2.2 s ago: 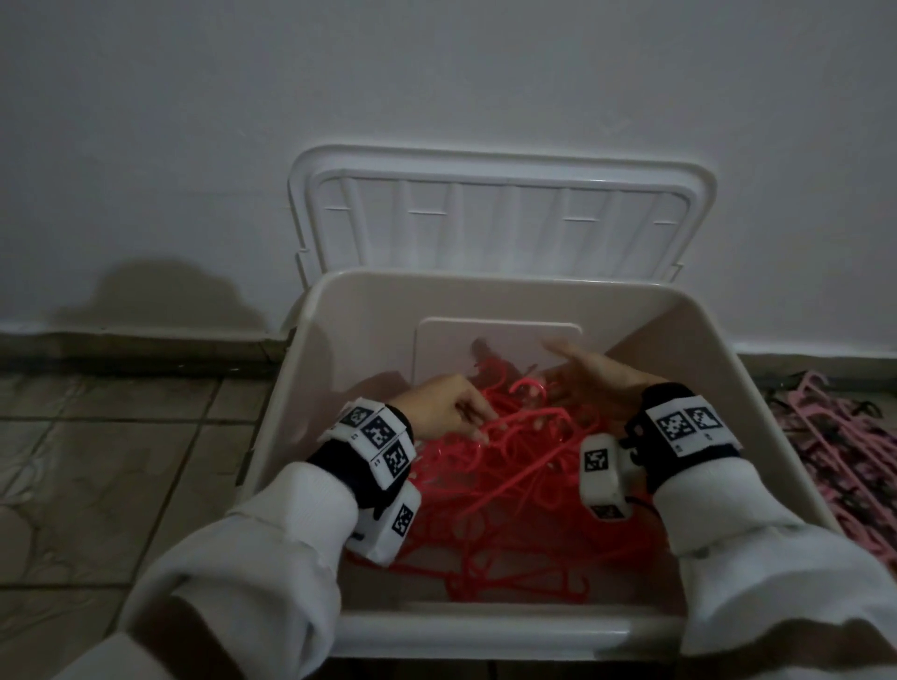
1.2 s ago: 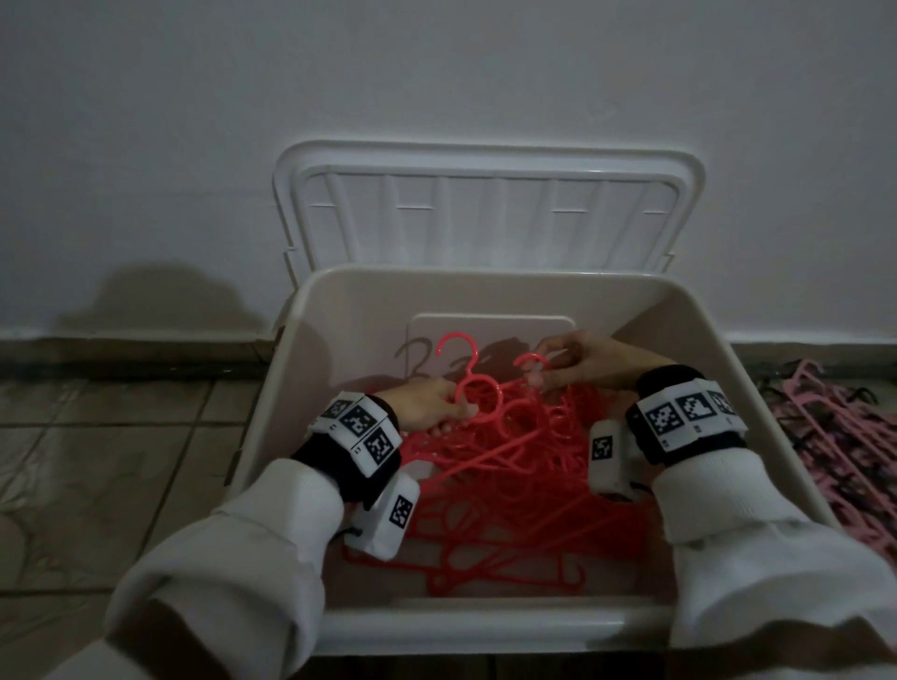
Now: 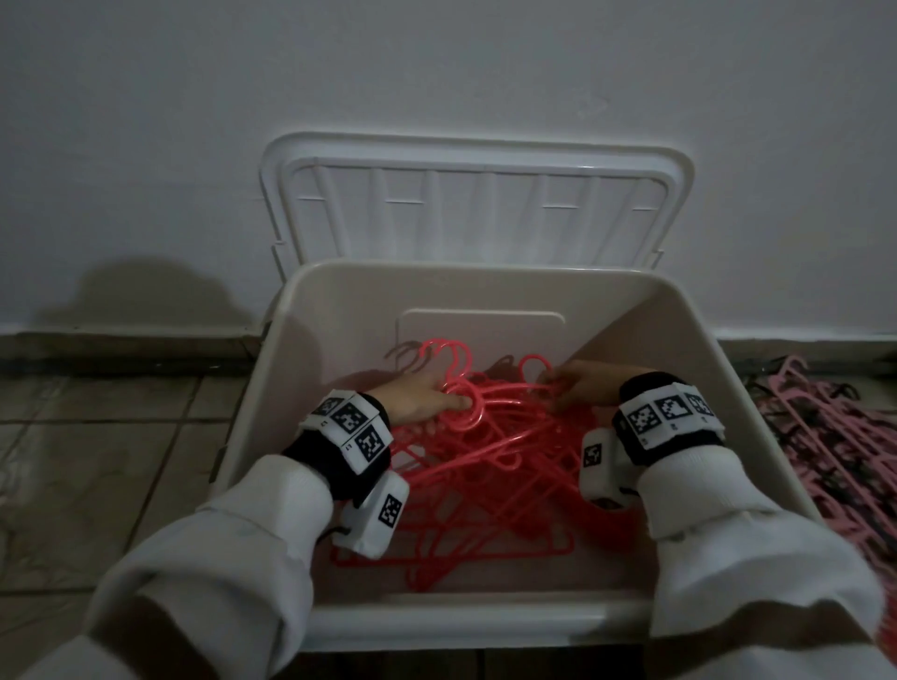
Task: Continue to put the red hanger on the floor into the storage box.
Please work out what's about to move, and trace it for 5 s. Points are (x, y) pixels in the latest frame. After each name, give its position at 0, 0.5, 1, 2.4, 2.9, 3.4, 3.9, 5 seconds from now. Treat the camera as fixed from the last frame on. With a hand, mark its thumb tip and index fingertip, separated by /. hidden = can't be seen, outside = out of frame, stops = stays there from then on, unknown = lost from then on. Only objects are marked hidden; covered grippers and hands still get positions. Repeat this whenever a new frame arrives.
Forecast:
bunch of red hangers: (460, 428) (445, 414) (444, 416) (444, 399) (444, 401) (444, 403) (439, 391) (438, 400)
left hand: (469, 399)/(459, 409) (446, 372)/(441, 392) (450, 371)/(441, 394) (453, 347)/(446, 365) (453, 350)/(445, 370) (454, 360)/(439, 378) (442, 342)/(440, 357) (440, 354)/(428, 364)
right hand: (545, 410)/(531, 399) (565, 411)/(549, 394) (569, 397)/(574, 399) (552, 404)/(557, 408) (550, 394)/(560, 396) (562, 397)/(570, 402) (546, 397)/(556, 393) (556, 416)/(547, 383)

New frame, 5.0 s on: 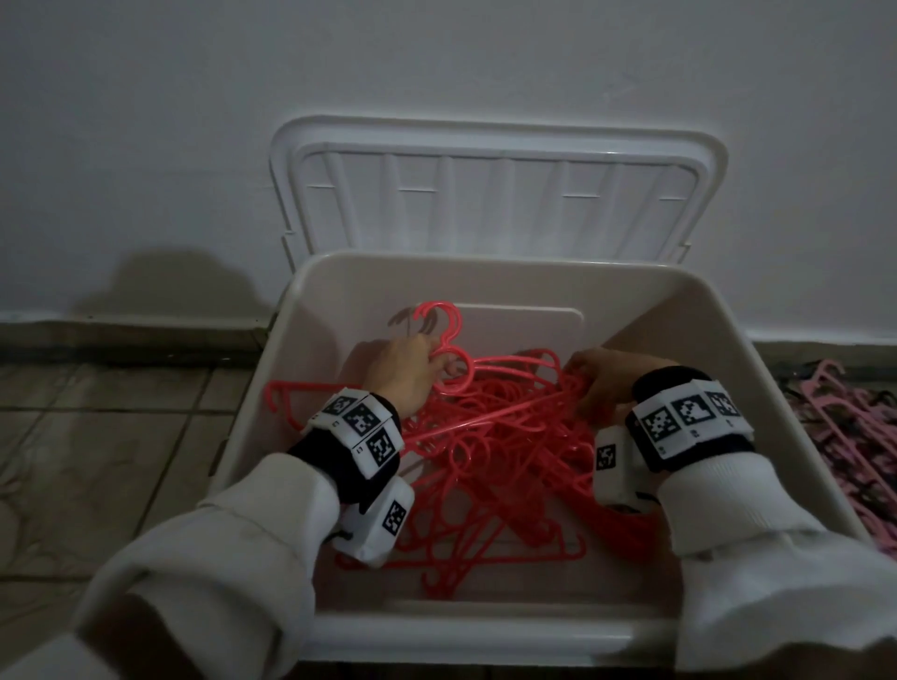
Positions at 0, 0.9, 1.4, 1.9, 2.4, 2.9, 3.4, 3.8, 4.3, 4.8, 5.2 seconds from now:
bunch of red hangers: (448, 397) (444, 405) (447, 414) (442, 387) (447, 382) (441, 383) (460, 371) (467, 380) (479, 390) (496, 359) (487, 370)
left hand: (452, 349)/(439, 360) (437, 361)/(430, 377) (440, 376)/(432, 373) (448, 342)/(439, 359) (461, 337)/(449, 340) (447, 325)/(439, 332) (461, 310)/(462, 346) (478, 327)/(476, 345) (489, 333)/(477, 370) (485, 310)/(489, 338) (433, 339)/(431, 353)
right hand: (572, 417)/(563, 382) (570, 392)/(565, 378) (566, 392)/(559, 374) (561, 379)/(552, 365) (577, 357)/(570, 355) (569, 342)/(569, 335) (591, 318)/(575, 331) (574, 289)/(560, 314) (494, 354)/(511, 367) (512, 314)/(526, 324) (509, 325)/(517, 332)

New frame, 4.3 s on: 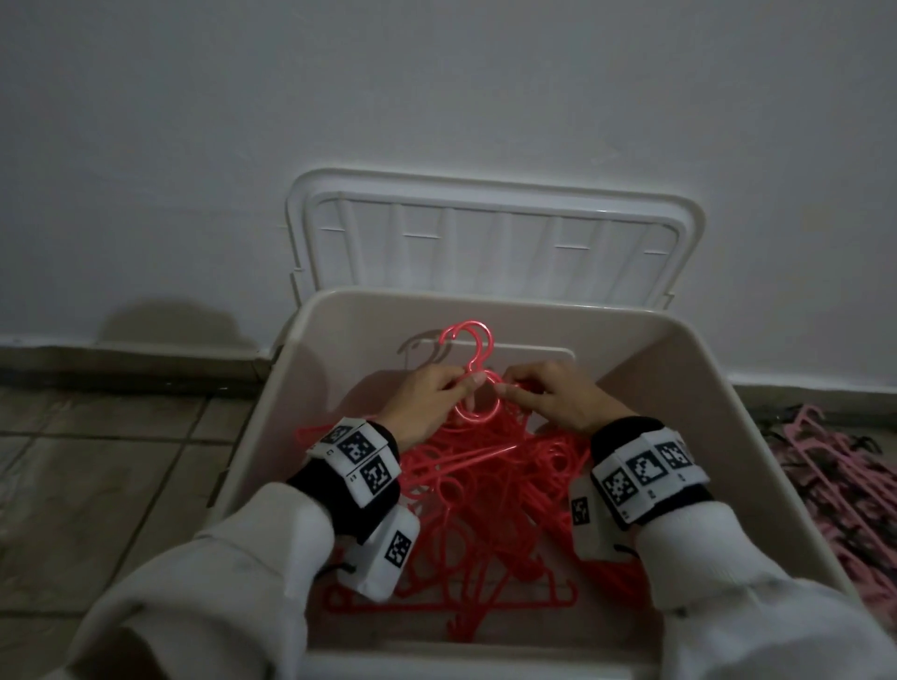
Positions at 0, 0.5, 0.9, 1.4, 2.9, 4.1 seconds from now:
bunch of red hangers: (474, 425) (491, 395) (482, 405) (503, 390) (481, 417) (423, 359)
left hand: (484, 370)/(473, 406) (481, 348)/(484, 374) (430, 374)/(428, 387) (387, 439)/(389, 413) (481, 395)/(487, 388) (422, 320)/(418, 325)
right hand: (489, 390)/(505, 404) (506, 353)/(520, 362) (504, 363)/(511, 369) (509, 348)/(515, 352) (489, 364)/(495, 372) (512, 411)/(509, 403)

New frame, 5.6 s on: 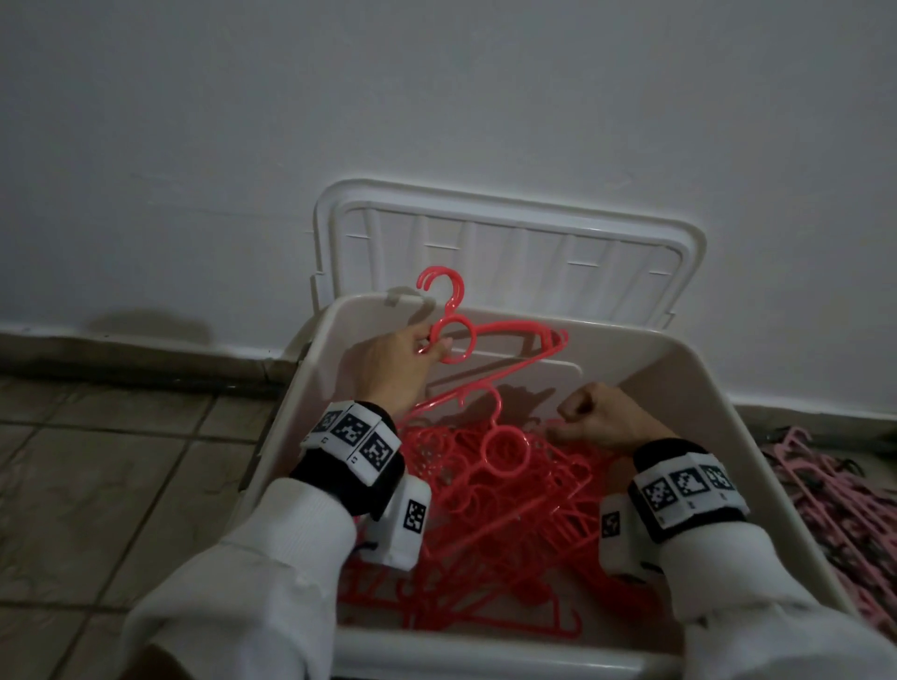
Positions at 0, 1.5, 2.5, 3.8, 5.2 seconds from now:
bunch of red hangers: (448, 365) (482, 404) (490, 418) (467, 388) (466, 380)
red plastic hanger: (507, 480) (487, 412) (496, 429) hidden hidden
left hand: (451, 332)/(450, 327) (490, 360)/(485, 372) (491, 355)/(506, 393) (472, 355)/(452, 359) (477, 342)/(467, 341)
right hand: (536, 425)/(595, 423) (516, 374)/(505, 377) (511, 380)/(503, 385) (533, 375)/(539, 366) (526, 492)/(506, 464)

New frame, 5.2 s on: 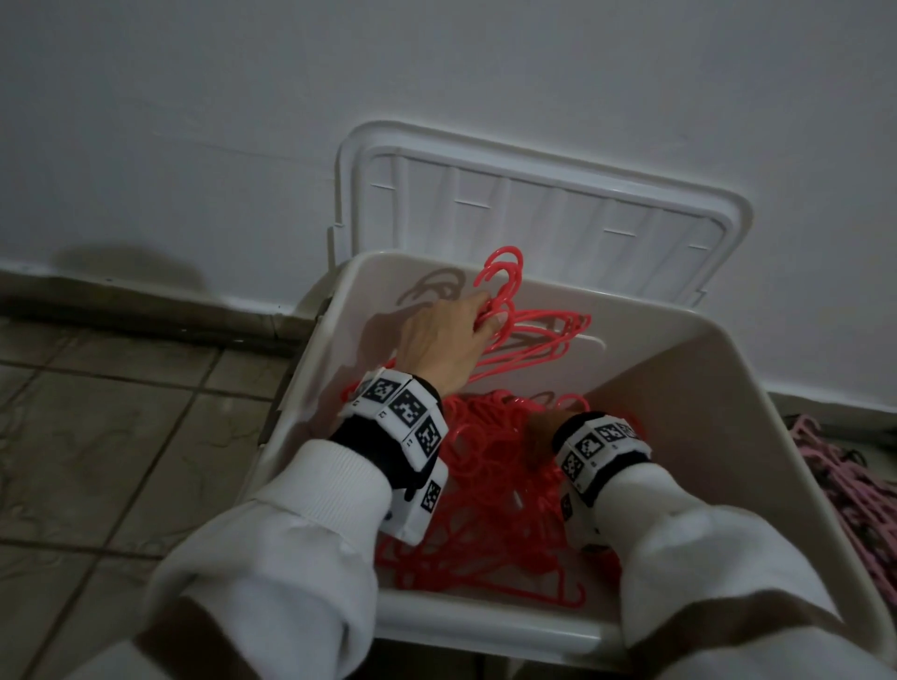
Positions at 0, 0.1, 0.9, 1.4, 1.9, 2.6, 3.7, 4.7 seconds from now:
bunch of red hangers: (491, 346) (490, 345) (487, 372) (509, 370) (514, 382) (512, 397) (487, 358) (483, 349)
red plastic hanger: hidden (505, 456) (540, 400) (519, 398) (516, 391) hidden hidden hidden
left hand: (505, 308)/(493, 306) (504, 307)/(491, 308) (483, 314)/(490, 327) (523, 369)/(522, 347) (523, 351)/(508, 347) (534, 371)/(515, 374) (501, 317)/(480, 343) (495, 299)/(481, 322)
right hand: (534, 464)/(514, 435) (529, 457)/(525, 443) (572, 366)/(579, 384) (551, 366)/(579, 343) (558, 357)/(578, 335) (528, 381)/(543, 389) (511, 459)/(519, 436) (524, 440)/(520, 441)

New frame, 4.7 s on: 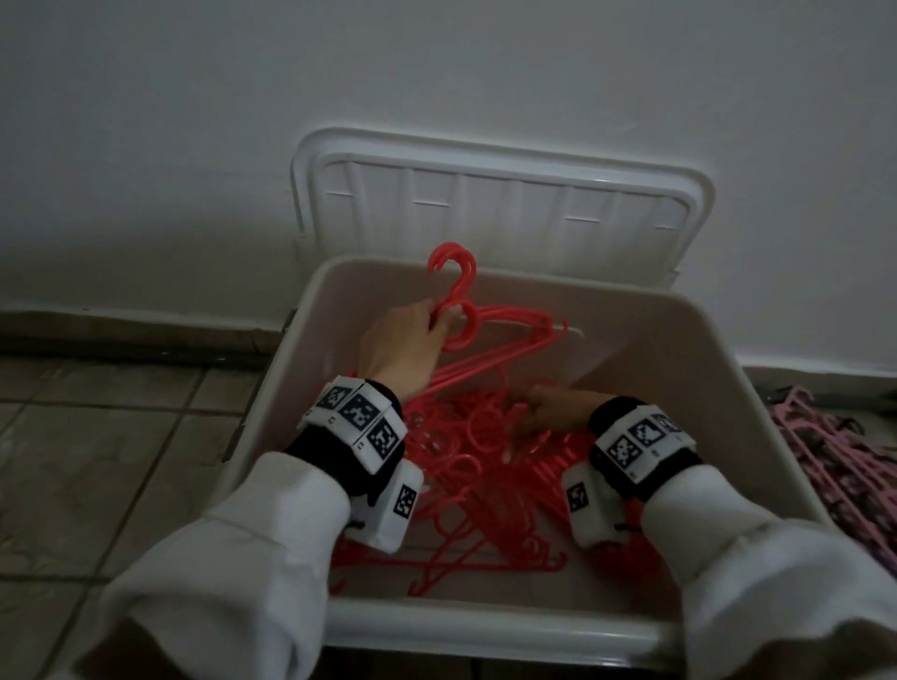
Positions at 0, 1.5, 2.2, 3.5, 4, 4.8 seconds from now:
bunch of red hangers: (454, 348) (450, 332) (450, 334) (447, 332) (446, 329) (475, 370)
red plastic hanger: (491, 451) (475, 405) (489, 399) (494, 399) (516, 443) (516, 387)
left hand: (461, 297)/(452, 321) (450, 282)/(437, 315) (450, 283)/(436, 315) (447, 279)/(433, 306) (439, 276)/(431, 305) (486, 333)/(492, 346)
right hand: (507, 436)/(503, 437) (525, 368)/(517, 385) (547, 353)/(528, 352) (556, 355)/(541, 359) (581, 383)/(580, 392) (592, 344)/(572, 325)

